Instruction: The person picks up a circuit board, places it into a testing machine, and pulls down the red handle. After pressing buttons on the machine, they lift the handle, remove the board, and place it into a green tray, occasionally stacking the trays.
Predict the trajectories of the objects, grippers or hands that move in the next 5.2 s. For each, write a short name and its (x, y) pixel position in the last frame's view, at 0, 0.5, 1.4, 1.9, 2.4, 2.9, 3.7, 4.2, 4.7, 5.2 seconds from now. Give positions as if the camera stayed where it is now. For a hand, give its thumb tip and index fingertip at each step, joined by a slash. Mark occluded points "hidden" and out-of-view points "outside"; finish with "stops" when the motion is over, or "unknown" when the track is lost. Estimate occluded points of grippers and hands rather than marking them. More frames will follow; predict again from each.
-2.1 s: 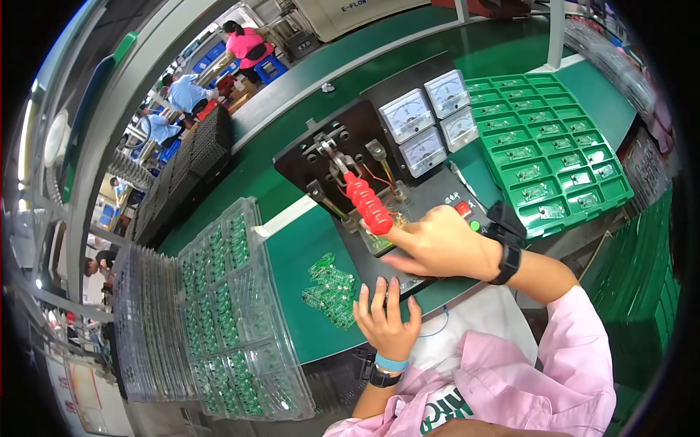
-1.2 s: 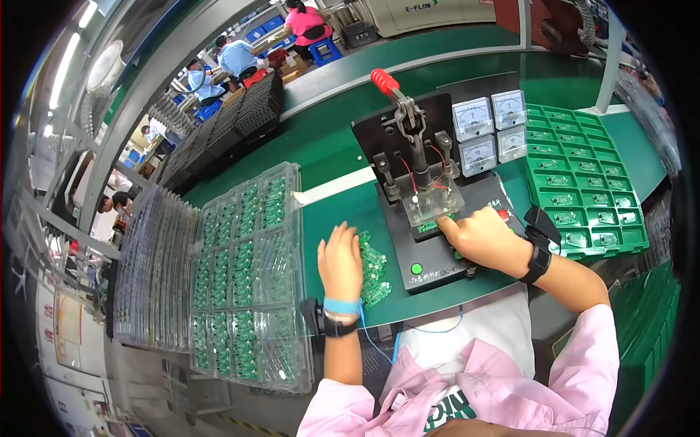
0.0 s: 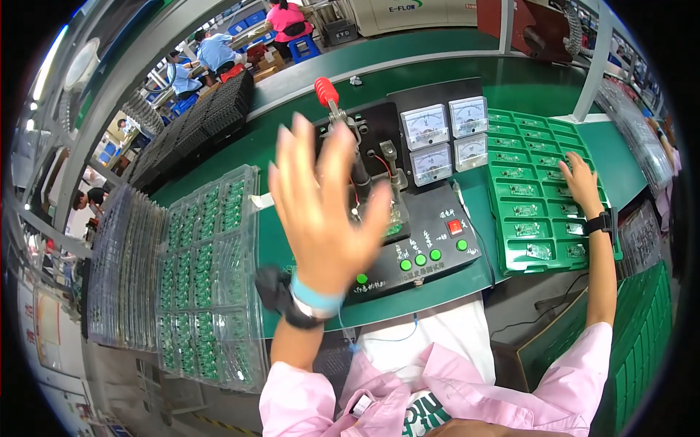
red ribbed clamp handle: (326, 92) (365, 196) (314, 93) (314, 93) (314, 93) (314, 93) (313, 94) (362, 197) (362, 197) (326, 73)
small green circuit board: (392, 229) (392, 229) (392, 229) (392, 229) (379, 232) (489, 200) (558, 137) hidden hidden hidden
small green circuit board: hidden hidden hidden hidden (324, 263) (377, 232) stops
left hand: (368, 180)/(342, 127) (380, 260)/(371, 234) (367, 282)/(358, 225) (302, 256)/(296, 240) (317, 269)/(323, 258) (381, 250)/(388, 231) (345, 147)/(322, 112) (354, 273)/(344, 251) (359, 277)/(350, 225) (365, 270)/(354, 230)
right hand: (560, 165)/(566, 156) (542, 174)/(547, 151) (416, 294)/(410, 265) (355, 150)/(346, 111) (398, 240)/(387, 228) (504, 202)/(499, 196) (556, 135)/(561, 125) (453, 278)/(441, 255) (424, 292)/(413, 267) (323, 159)/(302, 133)

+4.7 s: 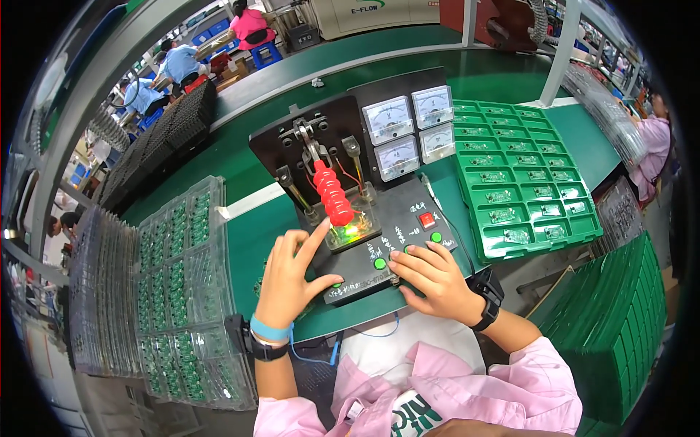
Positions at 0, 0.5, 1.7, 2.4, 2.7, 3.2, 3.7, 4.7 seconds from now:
red ribbed clamp handle: (332, 196) (292, 70) (257, 99) (257, 99) (257, 99) (267, 87) (320, 196) (282, 114)
small green circuit board: (351, 232) (351, 232) (324, 234) (515, 188) (579, 209) hidden hidden hidden
small green circuit board: hidden hidden (261, 242) (348, 219) (357, 227) (354, 233) (354, 233) hidden
left hand: (338, 278)/(325, 225) (344, 271)/(329, 230) (258, 256)/(258, 241) (335, 245)/(345, 224) (362, 256)/(361, 226) (301, 97)/(278, 72) (333, 279)/(290, 237) (344, 270)/(315, 231)
right hand: (407, 288)/(393, 264) (290, 155)/(267, 129) (347, 248)/(350, 243) (517, 210)/(520, 204) (586, 236)/(590, 229) (529, 238)/(529, 211) (407, 290)/(404, 267) (311, 222)/(277, 176)

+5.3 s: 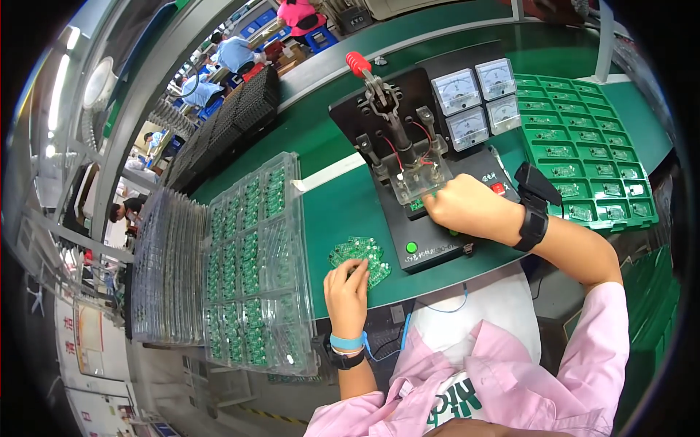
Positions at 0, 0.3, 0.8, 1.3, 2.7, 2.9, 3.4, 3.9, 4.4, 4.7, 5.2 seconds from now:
red ribbed clamp handle: (358, 63) (358, 63) (358, 63) (358, 63) (358, 63) (358, 63) (419, 157) (353, 65) stops
small green circuit board: (423, 201) (455, 191) (604, 115) hidden hidden hidden hidden hidden hidden hidden hidden
small green circuit board: hidden (352, 258) (429, 190) (431, 201) (431, 201) (431, 201) (431, 201) (431, 201) (431, 200) (527, 163) (590, 90)
small green circuit board: hidden hidden hidden hidden hidden hidden hidden (377, 278) (400, 221) (434, 196) (423, 203)
left hand: (362, 271)/(361, 262) (352, 267)/(355, 256) (422, 211)/(430, 195) (449, 205)/(434, 163) (448, 221)/(417, 174) (441, 220)/(417, 186) (440, 217)/(417, 180) (379, 280)/(374, 273) (388, 240)/(388, 226) (431, 220)/(434, 199) (444, 247)/(438, 219)
right hand: (440, 208)/(444, 206) (469, 198)/(471, 192) (601, 114)/(605, 111) (576, 113)/(574, 94) (468, 262)/(464, 238) (464, 252)/(464, 236) (440, 231)/(433, 213) (439, 209)/(424, 193) (452, 207)/(441, 197) (540, 164)/(535, 161) (591, 98)/(593, 85)

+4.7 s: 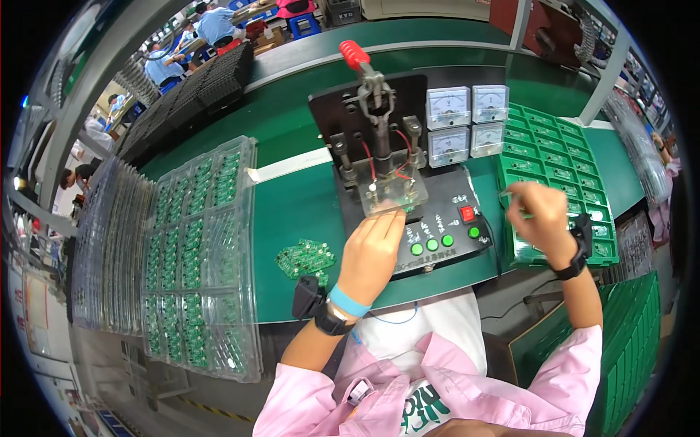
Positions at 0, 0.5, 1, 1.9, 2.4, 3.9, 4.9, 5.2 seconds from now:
red ribbed clamp handle: (354, 55) (354, 55) (394, 190) (351, 179) (342, 144) (360, 53) stops
small green circuit board: (506, 193) (574, 133) (574, 135) (590, 139) (590, 139) hidden hidden hidden
small green circuit board: (402, 209) (388, 217) (391, 215) (396, 211) stops
left hand: (395, 233)/(402, 212) (407, 264)/(404, 234) (420, 188)/(399, 121) (361, 257)/(353, 201) (361, 262)/(351, 210) (501, 355)/(521, 346) (572, 399)/(603, 370) (562, 376)/(590, 337)
right hand: (518, 196)/(513, 193) (573, 141)/(578, 128) (567, 147)/(571, 139) (428, 279)/(426, 255) (365, 230)/(351, 196) (615, 371)/(612, 379) unknown

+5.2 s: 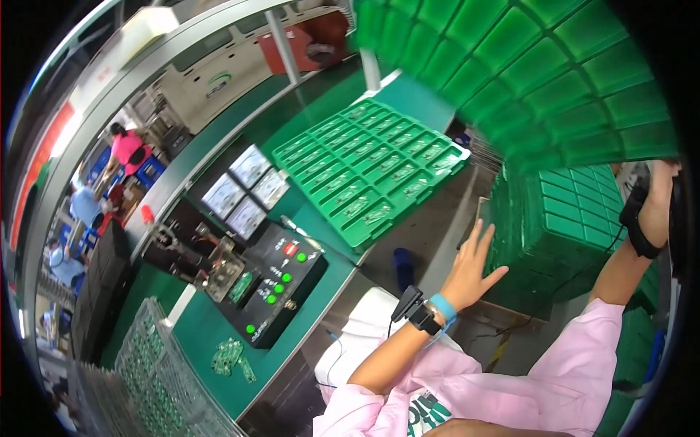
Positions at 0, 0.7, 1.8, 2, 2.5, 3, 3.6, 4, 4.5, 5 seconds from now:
red ribbed clamp handle: (148, 214) (148, 214) (148, 214) (148, 214) (148, 214) (148, 214) (148, 214) (148, 214) (148, 214) (149, 257)
green compartment tray: (525, 76) (388, 139) (352, 163) stops
small green circuit board: (241, 286) (241, 286) (241, 286) (241, 286) (244, 288) (380, 201) (357, 198) stops
small green circuit board: (247, 370) (247, 370) (247, 370) (247, 370) (248, 365) (250, 282) (245, 293) (245, 293) (245, 293) hidden
left hand: (504, 271)/(491, 224) (381, 244)/(336, 222) (380, 316)/(360, 287) (276, 362)/(263, 355) (254, 375)/(243, 370) (254, 303)/(245, 286) (180, 236)/(130, 219) (241, 317)/(216, 297) (243, 325)/(215, 303) (244, 328)/(212, 313)

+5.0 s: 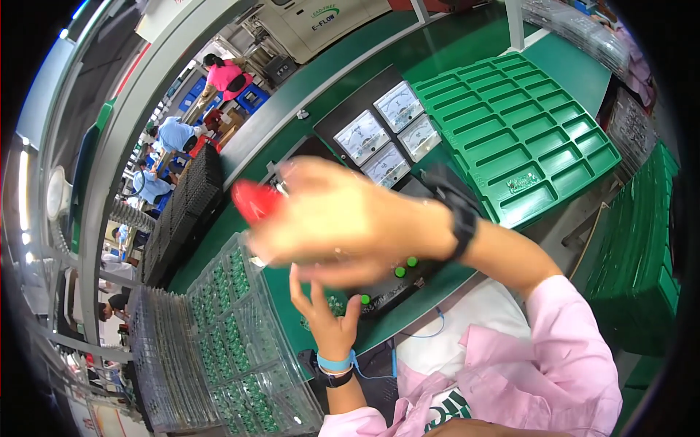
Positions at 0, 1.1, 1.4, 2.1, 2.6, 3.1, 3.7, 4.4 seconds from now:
red ribbed clamp handle: (256, 202) (258, 151) (258, 151) (258, 151) (263, 152) (266, 149) (268, 147) (352, 230)
small green circuit board: hidden (501, 168) (503, 168) (495, 151) stops
small green circuit board: hidden (378, 237) (369, 248) (371, 245) (371, 245) (369, 246) (363, 251) (354, 254)
left hand: (358, 291)/(323, 268) (371, 263)/(374, 241) (384, 274)/(375, 245) (319, 207)/(265, 168) (272, 156)/(258, 145) (279, 151)/(263, 148) (280, 150)/(264, 146) (352, 288)/(331, 267)
right hand: (304, 275)/(264, 248) (512, 172)/(512, 163) (512, 181)/(508, 166) (515, 239)/(519, 207) (521, 207)/(542, 173) (381, 298)/(363, 260) (381, 300)/(361, 262) (453, 270)/(432, 253)

